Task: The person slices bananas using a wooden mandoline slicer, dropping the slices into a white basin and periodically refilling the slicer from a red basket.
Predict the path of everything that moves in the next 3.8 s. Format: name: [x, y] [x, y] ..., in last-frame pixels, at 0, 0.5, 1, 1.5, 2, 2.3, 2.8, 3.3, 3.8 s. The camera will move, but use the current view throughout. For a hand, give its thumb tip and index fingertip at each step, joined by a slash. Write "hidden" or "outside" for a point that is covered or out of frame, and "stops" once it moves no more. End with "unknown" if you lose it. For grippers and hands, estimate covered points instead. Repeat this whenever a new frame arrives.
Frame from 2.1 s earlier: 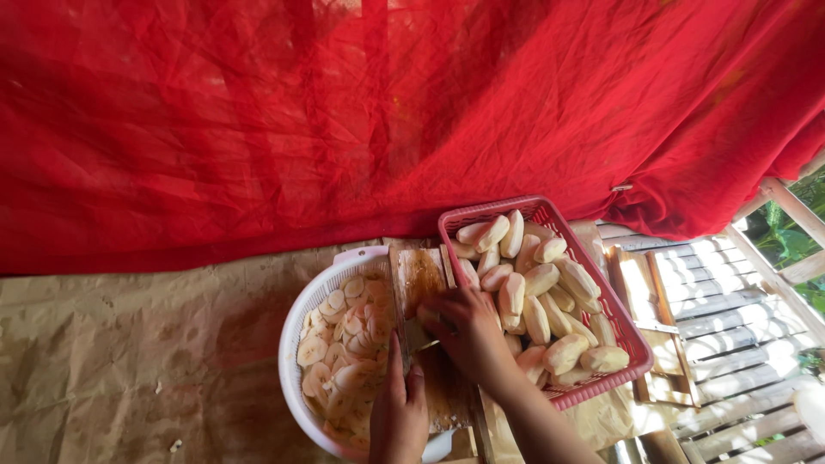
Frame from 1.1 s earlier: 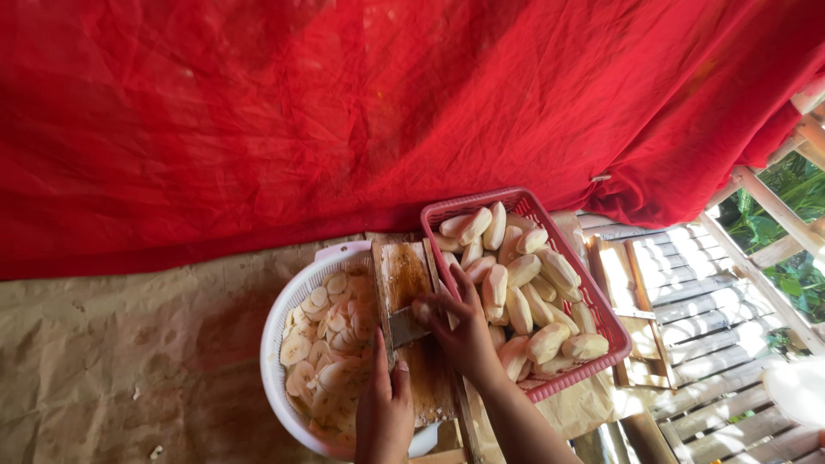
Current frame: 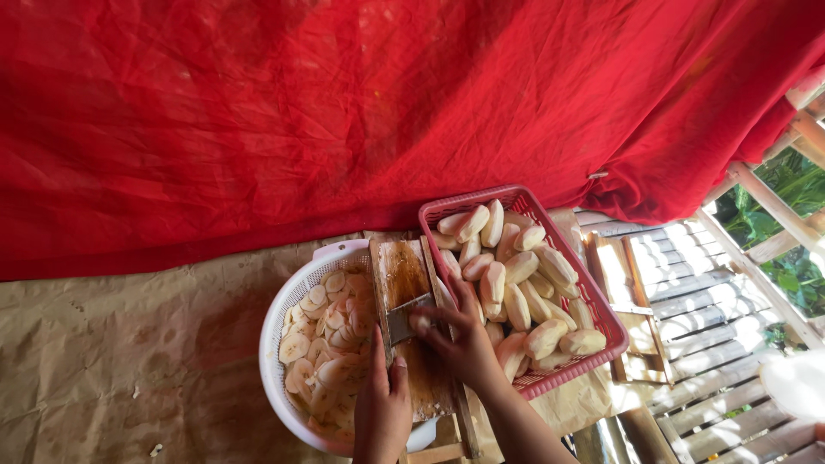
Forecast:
small peeled banana piece: [419, 324] [424, 342] [423, 355] [426, 346] [420, 332] [424, 331] [427, 336] [424, 342] hidden
right hand: [420, 329]/[418, 310] [425, 348]/[421, 328] [423, 359]/[421, 339] [427, 349]/[425, 329] [420, 338]/[418, 321] [425, 335]/[423, 321] [427, 341]/[424, 330] [425, 347]/[423, 336] [438, 272]/[440, 266]

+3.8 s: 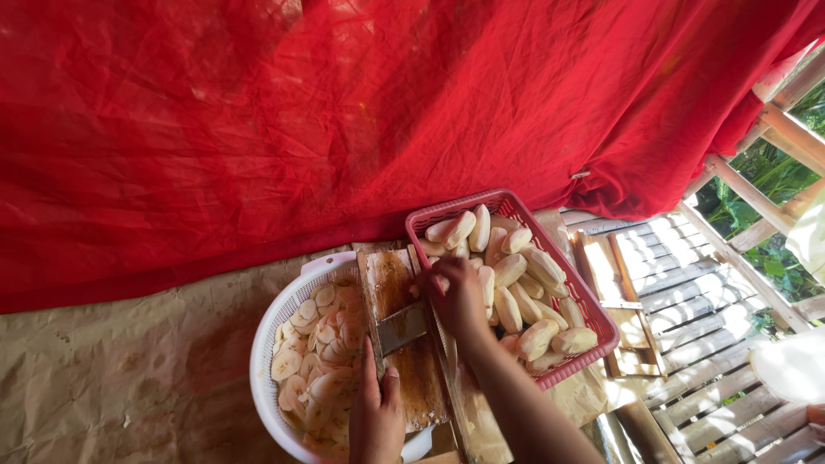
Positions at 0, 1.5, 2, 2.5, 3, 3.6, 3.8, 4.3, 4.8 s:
peeled banana: [480, 228] [417, 284] [412, 276] [421, 299] [426, 358] [425, 327] [413, 290] [411, 284] [426, 334]
right hand: [426, 281]/[427, 274] [406, 303]/[424, 265] [403, 297]/[420, 263] [413, 324]/[428, 290] [420, 365]/[436, 329] [421, 346]/[436, 310] [410, 309]/[427, 275] [405, 301]/[422, 268] [425, 346]/[442, 310]

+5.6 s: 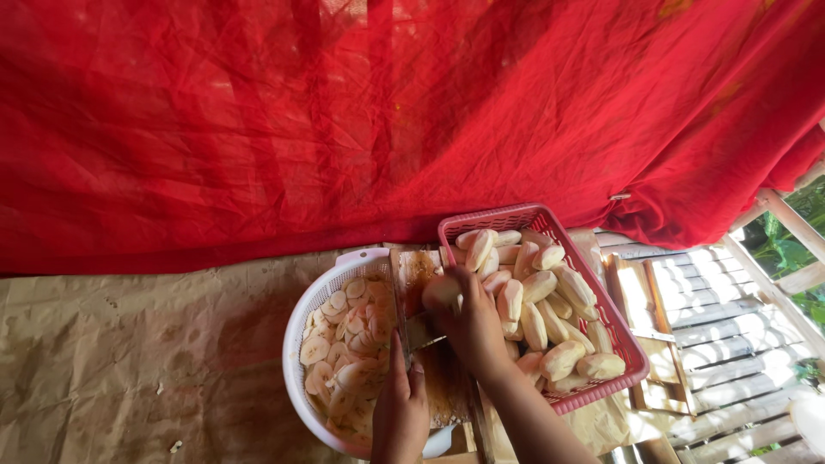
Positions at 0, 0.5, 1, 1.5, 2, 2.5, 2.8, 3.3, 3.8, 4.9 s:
peeled banana: [441, 295] [436, 288] [435, 297] [441, 311] [452, 373] [452, 384] [434, 290] [439, 331] [450, 391] [448, 387]
right hand: [436, 310]/[454, 277] [432, 309]/[448, 275] [430, 318]/[444, 281] [437, 330]/[452, 297] [450, 387]/[464, 345] [447, 390]/[464, 351] [431, 305]/[447, 275] [445, 347]/[456, 315] [448, 396]/[441, 369] [445, 394]/[434, 370]

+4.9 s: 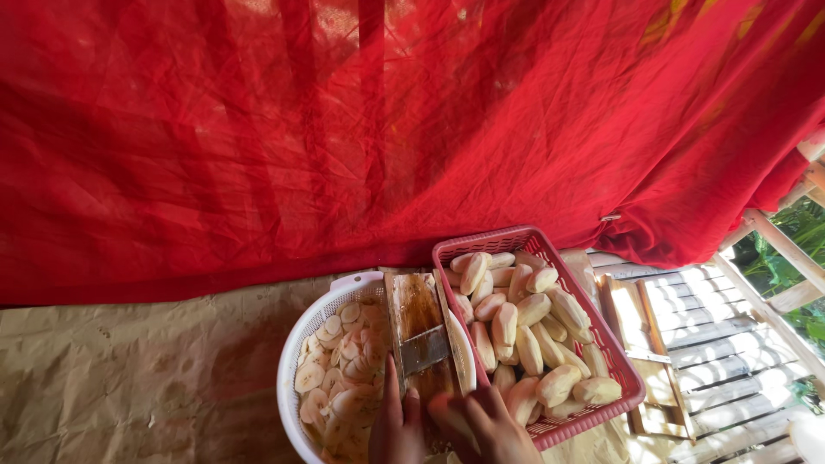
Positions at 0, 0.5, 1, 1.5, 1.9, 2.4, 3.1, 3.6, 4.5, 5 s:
wooden mandoline slicer: [425, 360] [425, 362] [425, 364] [420, 370] [421, 359] [424, 359] [423, 360] [424, 360] [414, 367] [370, 364]
peeled banana: [443, 409] [435, 374] [433, 334] [424, 319] [432, 349] [438, 388] [425, 311] [436, 365] [449, 306] [413, 436]
left hand: [411, 391]/[386, 357] [414, 392]/[389, 355] [415, 395]/[388, 355] [411, 398]/[386, 359] [412, 394]/[386, 359] [413, 393]/[387, 358] [413, 393]/[388, 361] [414, 392]/[388, 356] [388, 389]/[372, 354] [336, 372]/[356, 349]
right hand: [441, 416]/[429, 392] [444, 396]/[431, 372] [439, 355]/[442, 327] [428, 334]/[425, 316] [437, 375]/[429, 351] [440, 402]/[429, 374] [429, 342]/[425, 320] [439, 387]/[427, 357] [457, 309]/[457, 293] [428, 441]/[440, 413]

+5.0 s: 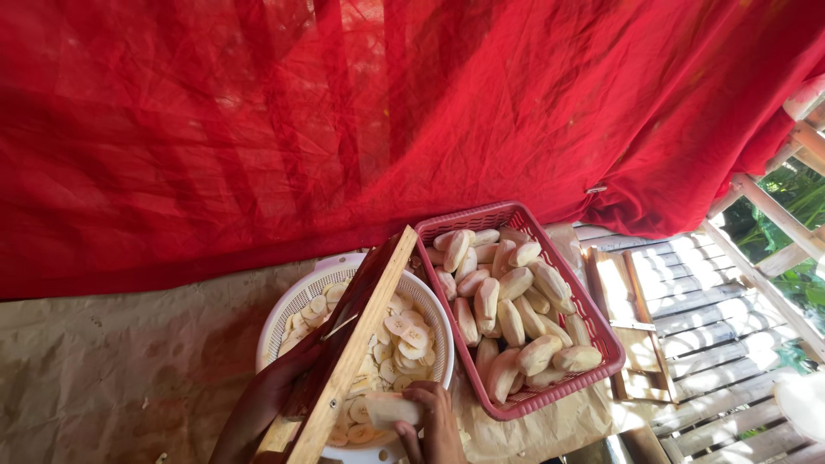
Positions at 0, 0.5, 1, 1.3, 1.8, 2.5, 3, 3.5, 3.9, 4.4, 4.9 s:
wooden mandoline slicer: [348, 342] [389, 334] [393, 341] [394, 339] [389, 339] [392, 338] [391, 342] [394, 345] [395, 335] stops
peeled banana: [391, 410] [467, 332] [398, 316] [399, 338] [387, 289] [398, 343] [388, 309] [382, 284] [396, 340] [407, 391] [408, 391]
left hand: [314, 349]/[336, 328] [364, 358]/[352, 322] [376, 365]/[358, 335] stops
right hand: [405, 415]/[417, 387] [471, 343]/[481, 324] [399, 332]/[393, 305] [400, 363]/[390, 333] [388, 302]/[391, 284] [400, 367]/[395, 333] [391, 324]/[386, 304] [382, 299]/[387, 283] [394, 355]/[388, 327] [401, 394]/[395, 361] [407, 402]/[398, 370]

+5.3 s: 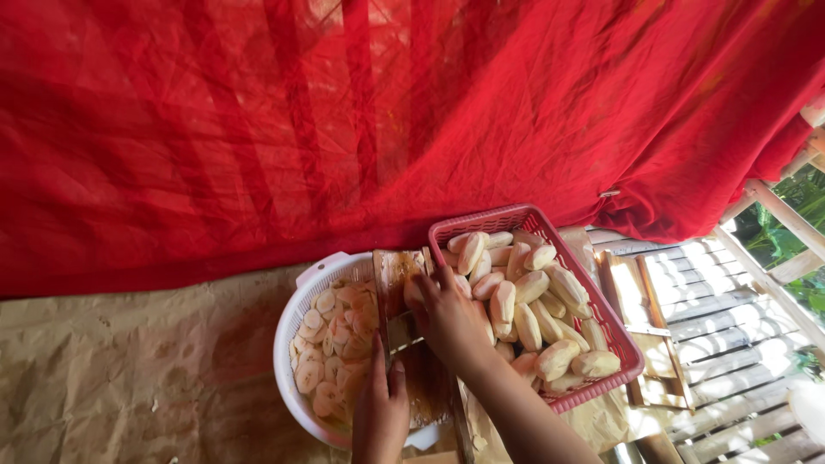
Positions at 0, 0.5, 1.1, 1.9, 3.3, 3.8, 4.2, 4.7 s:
wooden mandoline slicer: [411, 338] [411, 335] [405, 344] [391, 329] [429, 332] [428, 326] stops
peeled banana: [414, 293] [414, 278] [409, 290] [449, 360] [420, 279] [434, 304] [449, 382] [440, 359]
left hand: [400, 361]/[374, 327] [399, 360]/[375, 328] [387, 360]/[367, 330] [361, 345]/[368, 316] [413, 363]/[388, 330] stops
right hand: [418, 311]/[418, 293] [420, 298]/[421, 275] [418, 289]/[419, 268] [455, 375]/[462, 350] [425, 295]/[426, 270] [443, 322]/[441, 288] [449, 387]/[451, 348] [450, 374]/[451, 338]

